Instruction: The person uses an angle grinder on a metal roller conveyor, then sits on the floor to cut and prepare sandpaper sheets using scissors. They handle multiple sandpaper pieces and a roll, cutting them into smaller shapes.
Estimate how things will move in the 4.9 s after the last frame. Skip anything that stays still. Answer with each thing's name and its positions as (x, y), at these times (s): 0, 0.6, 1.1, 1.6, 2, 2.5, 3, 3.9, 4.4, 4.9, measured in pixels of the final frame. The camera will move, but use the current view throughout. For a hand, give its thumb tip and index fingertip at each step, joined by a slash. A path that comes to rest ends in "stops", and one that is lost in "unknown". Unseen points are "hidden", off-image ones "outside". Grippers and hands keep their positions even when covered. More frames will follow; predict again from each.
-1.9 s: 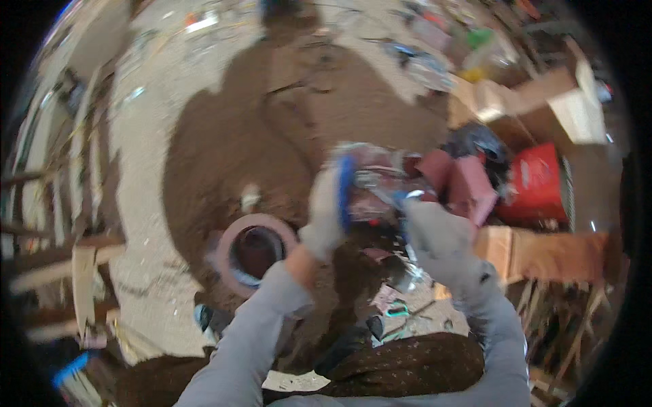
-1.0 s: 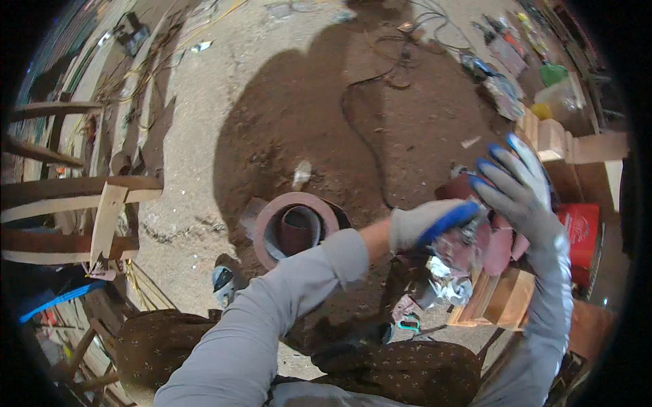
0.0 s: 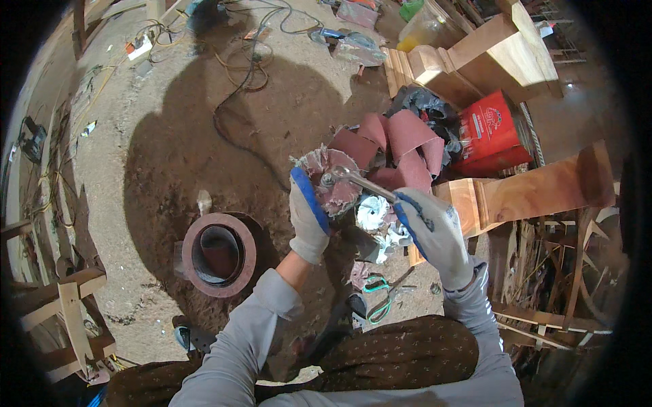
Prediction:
silver wrench: (373, 187) (363, 199) (373, 213) (370, 210) (373, 202) (372, 207) (371, 219) (403, 296) (401, 294) (444, 296)
dark corded power drill: hidden hidden hidden hidden hidden hidden hidden (351, 232) (323, 237) (370, 194)
worn reddish sandpaper disc stack: (329, 181) (330, 192) (335, 210) (332, 206) (342, 198) (340, 202) (352, 221) (357, 284) (315, 325) (316, 181)
left hand: (291, 177)/(310, 161) (309, 186)/(325, 171) (296, 153)/(340, 176) (290, 150)/(328, 163) (343, 199)/(341, 170) (308, 184)/(337, 175) (321, 201)/(334, 187) (348, 284)/(361, 269) (318, 312)/(320, 312) (322, 203)/(321, 175)
right hand: (396, 207)/(398, 194) (391, 219)/(392, 201) (398, 223)/(396, 207) (398, 221)/(396, 208) (400, 223)/(399, 207) (400, 219)/(396, 201) (397, 225)/(394, 207) (396, 303)/(394, 303) (389, 319)/(393, 315) (442, 230)/(447, 202)

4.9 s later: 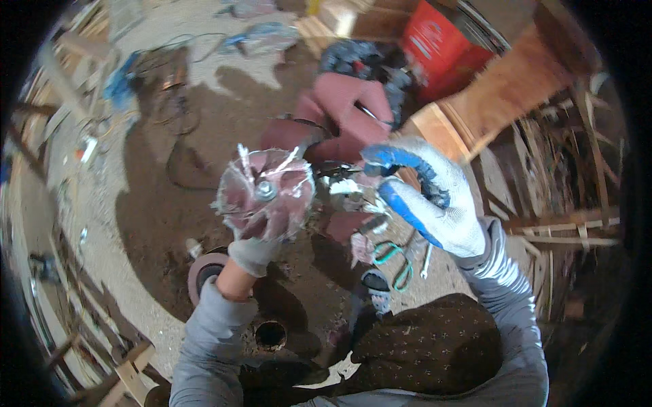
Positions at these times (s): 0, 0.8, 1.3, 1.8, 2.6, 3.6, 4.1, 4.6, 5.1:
dark corded power drill: (324, 177) (284, 201) (258, 217) (269, 213) (254, 215) (248, 224) (252, 226) stops
worn reddish sandpaper disc stack: (266, 191) (258, 193) (309, 187) (331, 159) (293, 137) (272, 165) (277, 168) (276, 168) (276, 156)
left hand: (280, 208)/(268, 183) (287, 189)/(271, 159) (329, 196)/(316, 166) (342, 173)/(330, 148) (305, 151)/(298, 148) (292, 166)/(285, 160) (303, 169)/(280, 135) (298, 164)/(278, 141) (299, 163)/(277, 145)
right hand: (385, 194)/(374, 160) (290, 202)/(265, 182) (317, 176)/(298, 157) (340, 162)/(323, 142) (302, 133)/(283, 108) (265, 165)/(239, 161) (281, 180)/(261, 176) (275, 172)/(255, 169) (261, 163)/(256, 155)

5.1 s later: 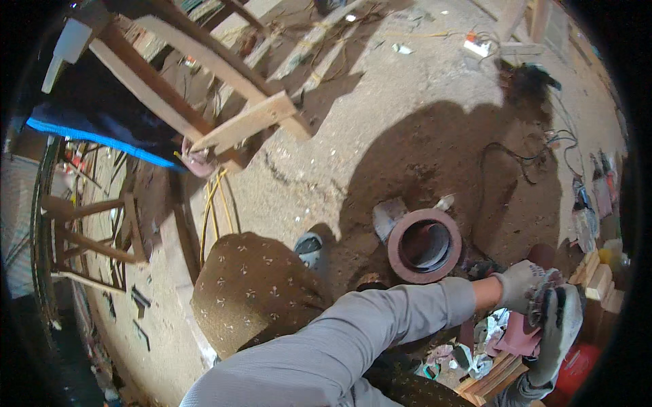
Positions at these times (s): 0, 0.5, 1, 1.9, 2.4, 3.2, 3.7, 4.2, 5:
worn reddish sandpaper disc stack: (544, 297) (541, 291) (545, 283) (535, 286) (512, 271) (520, 269) (519, 271) (505, 274) (507, 273)
left hand: (532, 308)/(542, 287) (530, 305)/(540, 283) (532, 299)/(541, 280) (527, 306)/(539, 280) (516, 260)/(531, 262) (518, 241)/(537, 243) (522, 272)/(532, 240) (492, 278)/(511, 250) (504, 277)/(515, 253)
right hand: (550, 298)/(555, 293) (537, 314)/(544, 302) (558, 285)/(565, 268) (545, 297)/(550, 288) (552, 291)/(550, 279) (523, 271)/(532, 248) (533, 280)/(530, 261) (519, 276)/(523, 256) (524, 275)/(525, 254)

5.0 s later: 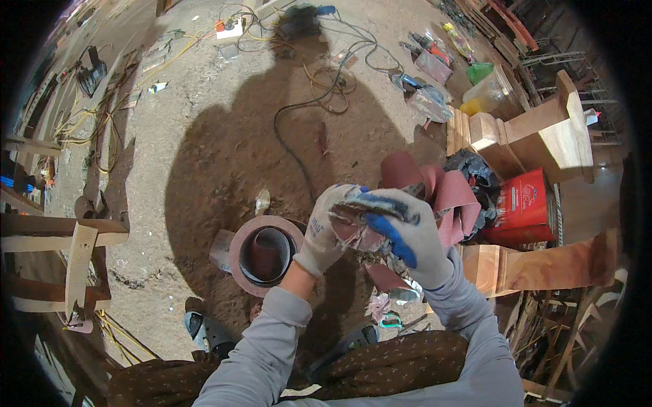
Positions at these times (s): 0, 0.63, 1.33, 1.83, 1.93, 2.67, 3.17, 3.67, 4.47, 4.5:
dark corded power drill: hidden hidden hidden (368, 216) (366, 218) (357, 208) (363, 205) (371, 208) (366, 215) (366, 215)
worn reddish sandpaper disc stack: (360, 223) (354, 215) (356, 223) (431, 179) (429, 150) (399, 160) (363, 146) (363, 149) (350, 144) (349, 144)
tattered grey sandpaper piece: hidden hidden hidden (343, 207) (342, 204) (337, 178) (333, 184) (326, 200) (316, 228) (317, 229)
left hand: (365, 223)/(359, 194) (357, 219)/(351, 184) (358, 226)/(356, 192) (350, 207)/(352, 185) (337, 191)/(353, 182) (338, 192)/(338, 165) (340, 197)/(340, 166) (348, 205)/(338, 172) (339, 224)/(326, 193) (339, 225)/(326, 195)
right hand: (373, 218)/(359, 198) (359, 213)/(346, 195) (366, 221)/(353, 205) (441, 176)/(426, 165) (443, 157)/(433, 162) (410, 168)/(406, 148) (366, 143)/(363, 145) (365, 156)/(368, 150) (349, 156)/(360, 134) (350, 155)/(361, 135)

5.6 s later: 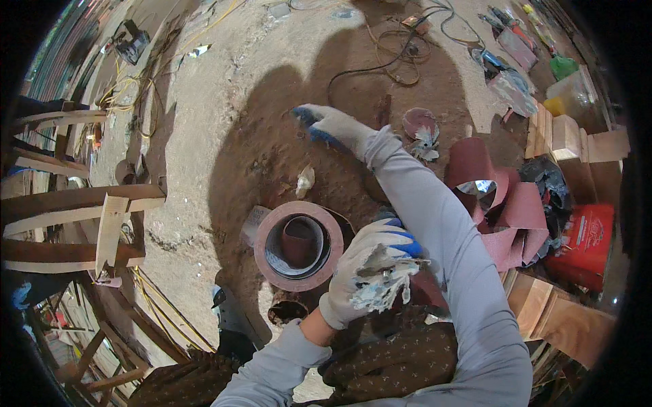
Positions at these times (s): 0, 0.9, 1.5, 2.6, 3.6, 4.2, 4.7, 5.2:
dark corded power drill: (386, 219) (399, 221) (406, 222) (397, 261) (386, 286) (346, 83) (243, 136) (253, 135)
tattered grey sandpaper piece: (386, 279) (420, 220) (389, 118) stops
left hand: (402, 273)/(405, 248) (404, 247)/(415, 218) (404, 234)/(400, 175) (185, 223)/(206, 180) (275, 224)/(295, 192) (279, 227)/(292, 189) (228, 165)/(228, 145) (225, 146)/(222, 144)
right hand: (309, 133)/(293, 117) (474, 219)/(456, 203) (415, 236)/(413, 192) (391, 267)/(394, 236) (375, 292)/(383, 275) (350, 83)/(342, 59) (249, 112)/(256, 111) (425, 164)/(422, 153)

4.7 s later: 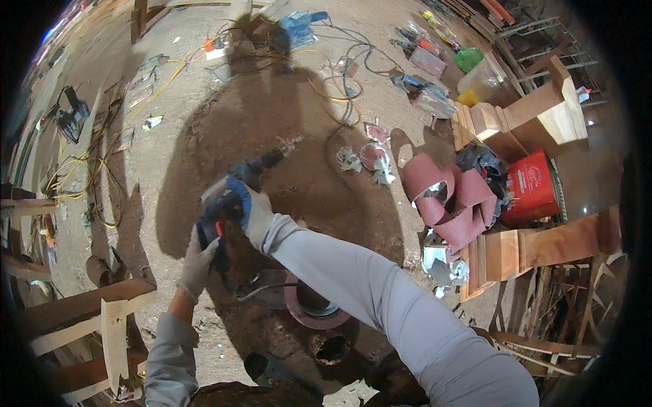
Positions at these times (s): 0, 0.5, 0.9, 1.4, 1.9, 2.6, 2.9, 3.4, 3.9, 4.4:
dark corded power drill: (223, 209) (234, 205) (268, 208) stops
square-cut sandpaper sheet: (438, 265) (438, 265) (438, 265) (438, 265) (431, 262) (467, 300) (478, 299) (478, 298) (482, 288) (474, 249)
left hand: (216, 241)/(205, 221) (211, 223)/(204, 221) (365, 245)/(370, 229) (391, 276)/(410, 255) (412, 245)/(418, 222) (465, 273)/(463, 271) (479, 298)/(474, 280) (475, 288)/(472, 279) (477, 285)/(475, 275) (464, 269)/(461, 259)
right hand: (227, 184)/(228, 181) (399, 188)/(392, 180) (501, 308)/(498, 305) (435, 384)/(433, 376) (444, 288)/(446, 271) (479, 282)/(482, 274) (487, 287)/(490, 278) (492, 287)/(494, 280) (485, 300)/(477, 286) (429, 329)/(433, 313)

